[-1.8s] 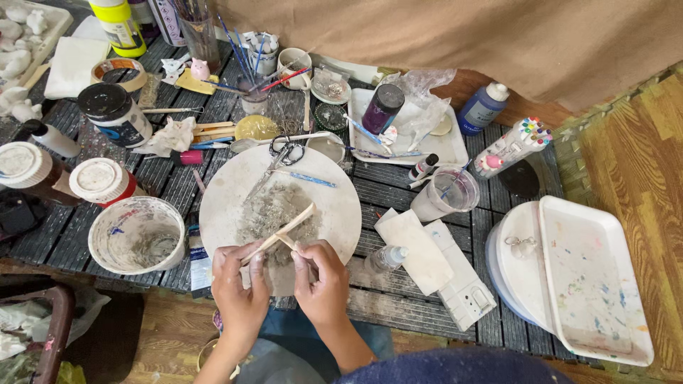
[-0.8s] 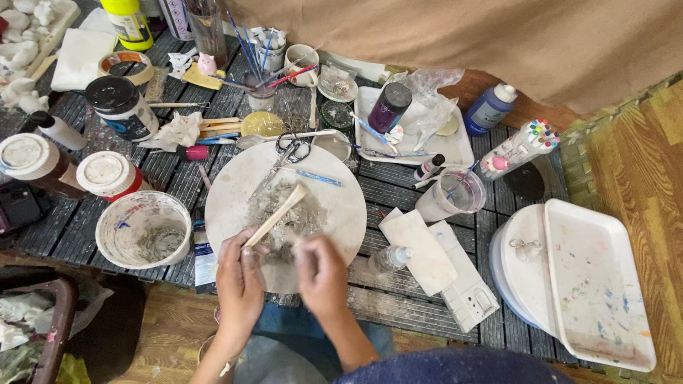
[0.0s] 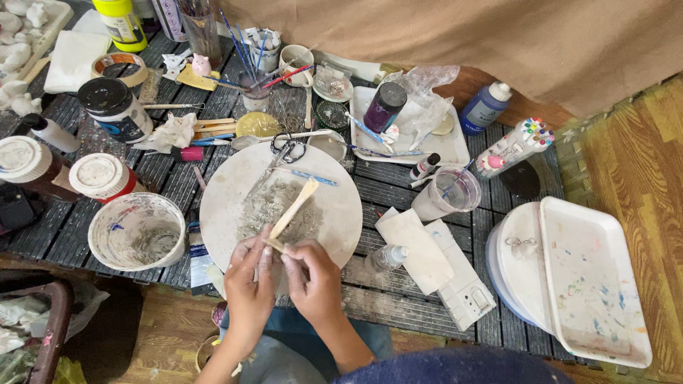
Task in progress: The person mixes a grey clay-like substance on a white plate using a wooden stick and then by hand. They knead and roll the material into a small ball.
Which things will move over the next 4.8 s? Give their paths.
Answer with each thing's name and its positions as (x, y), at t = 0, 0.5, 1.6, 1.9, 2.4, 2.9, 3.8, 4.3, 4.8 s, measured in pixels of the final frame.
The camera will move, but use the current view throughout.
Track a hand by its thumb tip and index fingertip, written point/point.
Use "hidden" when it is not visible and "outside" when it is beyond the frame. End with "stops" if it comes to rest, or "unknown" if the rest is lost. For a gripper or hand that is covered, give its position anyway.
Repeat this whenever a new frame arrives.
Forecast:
wooden sculpting tool with flat flared tip: (293, 210) (249, 213) (331, 244) (382, 231) (301, 260) (301, 260) (311, 243) (301, 252) (301, 246)
wooden sculpting tool with angled pointed tip: (280, 247) (309, 232) (322, 234) (283, 239) (285, 229) (286, 230) (280, 232) (296, 241) (286, 245)
left hand: (267, 252)/(267, 226) (230, 250)/(230, 229) (309, 275)/(300, 262) (286, 270)/(291, 261) (277, 260)/(280, 240) (279, 262)/(279, 239) (275, 263)/(288, 257) (286, 271)/(296, 270) (275, 272)/(287, 289)
right hand: (287, 255)/(293, 251) (314, 241)/(319, 234) (318, 246)/(300, 243) (363, 237)/(370, 211) (310, 281)/(307, 263) (308, 284)/(306, 264) (315, 264)/(315, 248) (309, 272)/(307, 255) (313, 261)/(310, 248)

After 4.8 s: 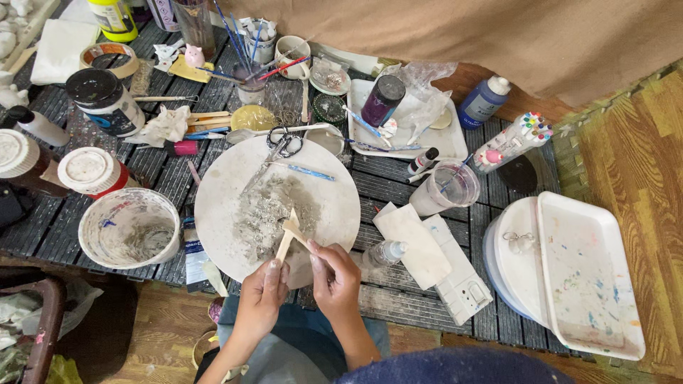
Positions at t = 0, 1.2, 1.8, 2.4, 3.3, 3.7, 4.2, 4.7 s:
wooden sculpting tool with flat flared tip: (302, 240) (316, 233) (330, 228) (338, 225) (326, 230) (337, 213) (339, 229) (394, 282)
wooden sculpting tool with angled pointed tip: (286, 239) (300, 237) (293, 241) (307, 248) (300, 247) (236, 221) (217, 239) hidden
small clear spray bottle: (384, 253) (384, 253) (384, 253) (384, 253) (384, 253) (384, 253) (384, 253) (391, 217)
left hand: (276, 266)/(288, 282) (282, 266)/(294, 285) (287, 271)/(291, 264) (297, 275)/(300, 279) (283, 271)/(285, 260) (234, 252)/(231, 234) (214, 268)/(210, 253) (326, 241)/(334, 221)
right hand: (314, 255)/(311, 242) (299, 250)/(294, 247) (312, 242)/(309, 235) (320, 242)/(318, 242) (312, 246)/(307, 239) (338, 223)/(340, 206) (340, 249)/(334, 238) (420, 256)/(394, 269)

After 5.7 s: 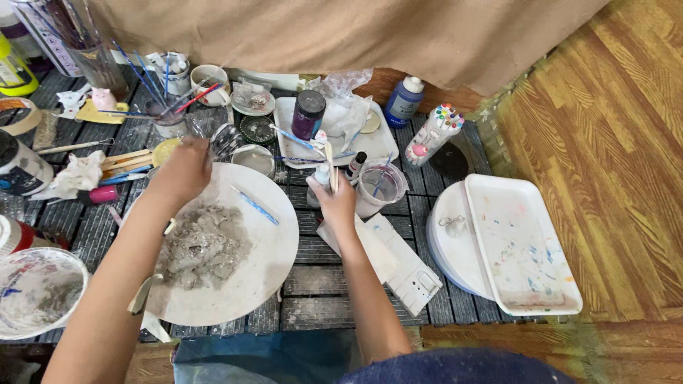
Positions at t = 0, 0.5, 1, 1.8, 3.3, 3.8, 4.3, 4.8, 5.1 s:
wooden sculpting tool with flat flared tip: (331, 169) (310, 201) (311, 216) (290, 260) stops
wooden sculpting tool with angled pointed tip: hidden hidden (260, 320) (292, 301) stops
grey clay mass: (203, 246) (203, 246) (203, 246) (176, 257) (168, 256) (202, 272) (197, 235) (196, 233) (195, 243)
black-handled scissors: (218, 141) (302, 260) (287, 283) stops
blue craft knife: (256, 206) (256, 206) (306, 210) (299, 258) stops
left hand: (209, 154)/(207, 149) (299, 280)/(301, 260) (303, 321)/(309, 306) (127, 300)/(128, 257) (116, 321)/(129, 270) (207, 251)/(201, 224) (185, 199)/(185, 203) (175, 207)/(173, 214) (101, 245)/(129, 223)
right hand: (310, 181)/(321, 173) (305, 220)/(306, 210) (317, 223)/(329, 216) (174, 250)/(183, 249) (156, 262)/(155, 210) (193, 301)/(215, 227) (190, 246)/(201, 205) (194, 244)/(195, 206) (225, 256)/(219, 196)

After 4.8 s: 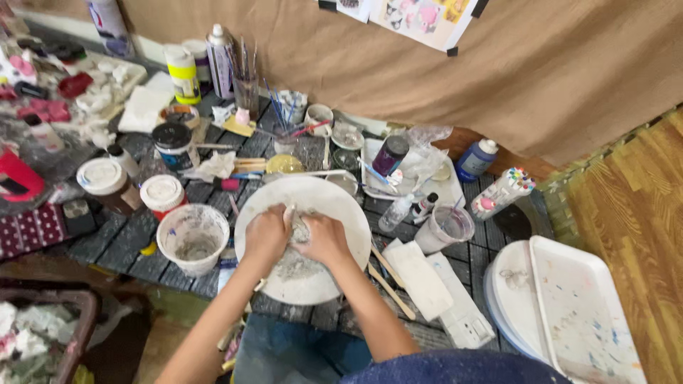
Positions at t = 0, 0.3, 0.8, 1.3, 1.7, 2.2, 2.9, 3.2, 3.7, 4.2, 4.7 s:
grey clay mass: (298, 235) (304, 238) (306, 229) (311, 233) (318, 241) (315, 235) (312, 246) (308, 243) (308, 240) (310, 233) (310, 241)
left hand: (291, 210)/(284, 217) (251, 220)/(264, 212) (258, 250)/(272, 229) (259, 243)/(271, 228) (320, 272)/(313, 242) (333, 239)/(327, 227) (258, 253)/(260, 228) (269, 246)/(263, 225) (264, 275)/(266, 244) (288, 298)/(281, 268) (285, 302)/(279, 271)
right hand: (294, 243)/(303, 214) (317, 256)/(329, 208) (294, 236)/(302, 222) (297, 231)/(304, 223) (388, 219)/(353, 200) (409, 228)/(363, 209) (290, 274)/(284, 250) (283, 260)/(287, 245) (294, 263)/(316, 222) (285, 228)/(297, 228) (286, 263)/(301, 232)

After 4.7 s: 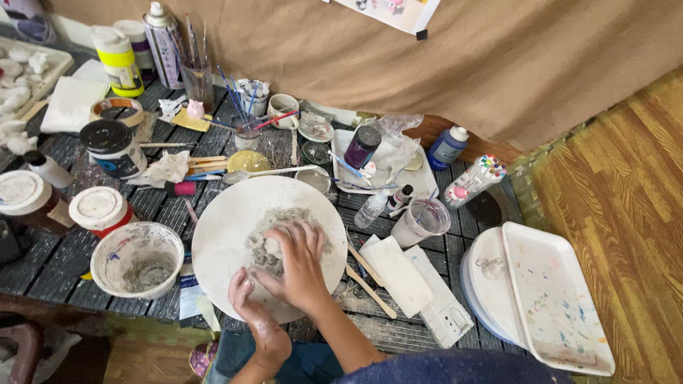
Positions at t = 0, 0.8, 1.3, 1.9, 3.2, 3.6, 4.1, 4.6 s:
paint-stained white plastic tub: (138, 260) (138, 260) (128, 245) (163, 187) (152, 195) stops
left hand: (260, 317)/(250, 281) (220, 303)/(181, 306) (155, 260)/(98, 229) (196, 196)/(148, 154) (281, 260)/(273, 233) (302, 285)/(269, 228) (322, 261)/(312, 229) (306, 273)/(281, 243)
right hand: (258, 270)/(272, 234) (278, 279)/(280, 252) (283, 268)/(300, 226) (294, 254)/(299, 233) (284, 213)/(292, 229) (320, 226)/(311, 220) (352, 250)/(341, 239) (342, 258)/(334, 254)

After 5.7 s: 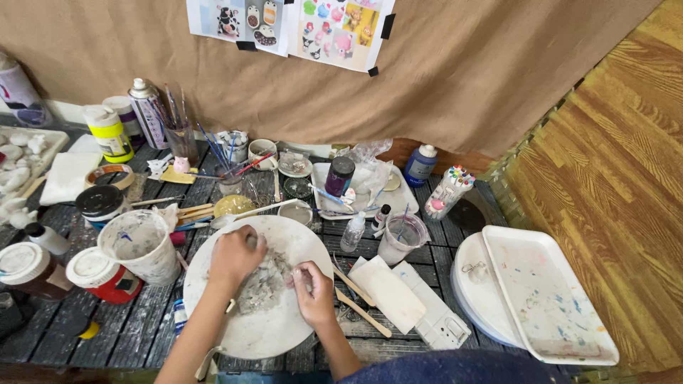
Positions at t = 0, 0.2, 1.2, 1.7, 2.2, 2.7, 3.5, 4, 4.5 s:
grey clay mass: (261, 281) (263, 281) (244, 273) (243, 276) (236, 282) (231, 282) (246, 282) stops
small lump of grey clay: hidden hidden hidden hidden hidden hidden (311, 285) (285, 297) (288, 316)
left hand: (262, 239)/(254, 240) (263, 234)/(256, 240) (234, 294)/(202, 261) (224, 298)/(177, 274) (229, 303)/(193, 269) (235, 304)/(201, 273) (244, 294)/(220, 274) (276, 316)/(273, 299) (278, 327)/(280, 309)
right hand: (293, 273)/(293, 275) (295, 274)/(295, 275) (278, 262)/(284, 249) (210, 259)/(226, 254) (204, 269)/(215, 257) (240, 271)/(231, 254) (308, 283)/(314, 261) (290, 304)/(291, 287) (296, 315)/(292, 299)

